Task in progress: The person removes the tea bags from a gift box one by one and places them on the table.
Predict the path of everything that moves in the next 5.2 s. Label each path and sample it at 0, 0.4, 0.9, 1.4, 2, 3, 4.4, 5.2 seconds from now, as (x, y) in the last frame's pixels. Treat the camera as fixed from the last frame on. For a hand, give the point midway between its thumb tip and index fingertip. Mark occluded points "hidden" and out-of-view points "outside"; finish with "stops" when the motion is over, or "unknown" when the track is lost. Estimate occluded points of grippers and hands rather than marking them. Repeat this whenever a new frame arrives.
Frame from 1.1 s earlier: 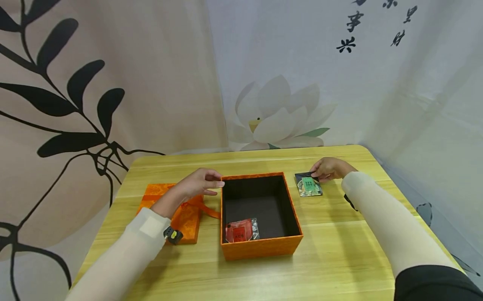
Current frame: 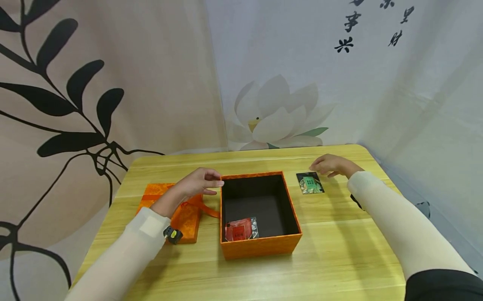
red and black tea bag: (239, 230) (239, 230) (239, 230) (239, 230) (239, 230) (239, 230) (239, 227) (269, 200)
right hand: (307, 167) (310, 160) (305, 152) (295, 140) (263, 159) (237, 197) (241, 216) (271, 185)

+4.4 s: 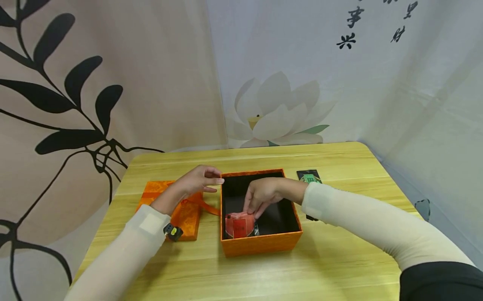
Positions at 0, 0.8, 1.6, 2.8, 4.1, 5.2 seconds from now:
red and black tea bag: (240, 225) (270, 198) (319, 182) (322, 205) (321, 209) (321, 209)
right hand: (242, 214) (272, 183) (318, 170) (316, 191) (317, 185) (309, 176)

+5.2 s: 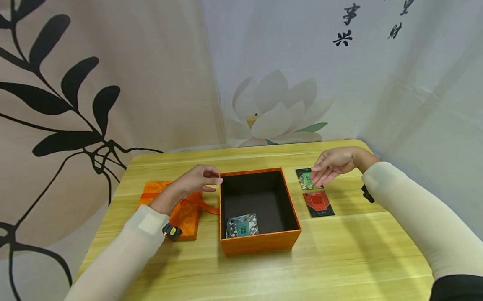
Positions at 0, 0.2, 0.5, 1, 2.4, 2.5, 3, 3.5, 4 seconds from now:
right hand: (307, 174) (302, 172) (292, 171) (272, 178) (242, 203) (242, 205) (240, 210) (242, 218) (241, 214)

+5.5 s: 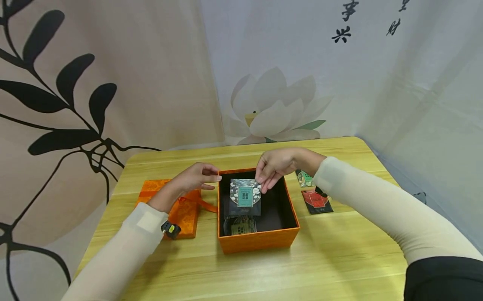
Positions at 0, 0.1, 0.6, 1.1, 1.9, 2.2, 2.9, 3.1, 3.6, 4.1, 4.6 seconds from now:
teal and black tea bag: (245, 197) (248, 194) (268, 181) (289, 176) (318, 183) (320, 194) (325, 218) (325, 221) (327, 225) stops
right hand: (253, 183) (256, 180) (277, 168) (298, 163) (325, 170) (326, 182) (326, 204) (326, 206) (328, 211) (328, 212) (327, 201)

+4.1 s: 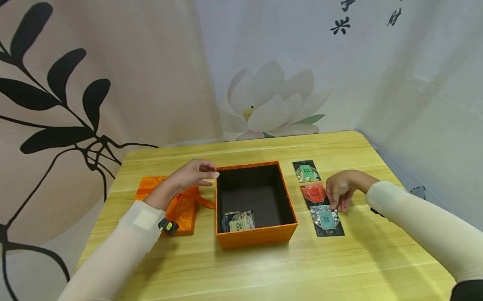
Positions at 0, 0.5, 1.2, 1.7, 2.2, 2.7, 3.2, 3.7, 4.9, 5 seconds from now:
yellow and black tea bag: (239, 222) (239, 222) (239, 222) (239, 222) (239, 222) (239, 222) (239, 222) (238, 222) (243, 210) (244, 205)
right hand: (327, 207) (325, 196) (309, 178) (280, 160) (249, 170) (236, 182) (232, 191) (238, 208) (248, 195) (249, 190)

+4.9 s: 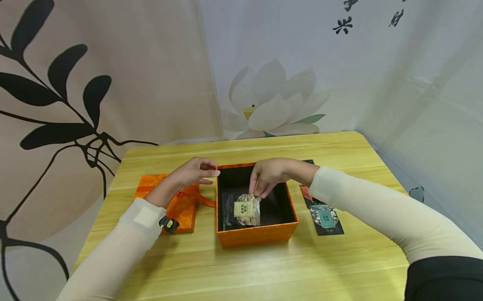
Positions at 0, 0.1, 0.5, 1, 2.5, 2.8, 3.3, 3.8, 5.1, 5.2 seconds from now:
yellow and black tea bag: (244, 209) (245, 204) (262, 191) (296, 182) (336, 243) stops
right hand: (249, 193) (250, 189) (268, 175) (300, 169) (336, 225) (338, 226) (336, 224) (329, 216) (263, 173) (256, 175)

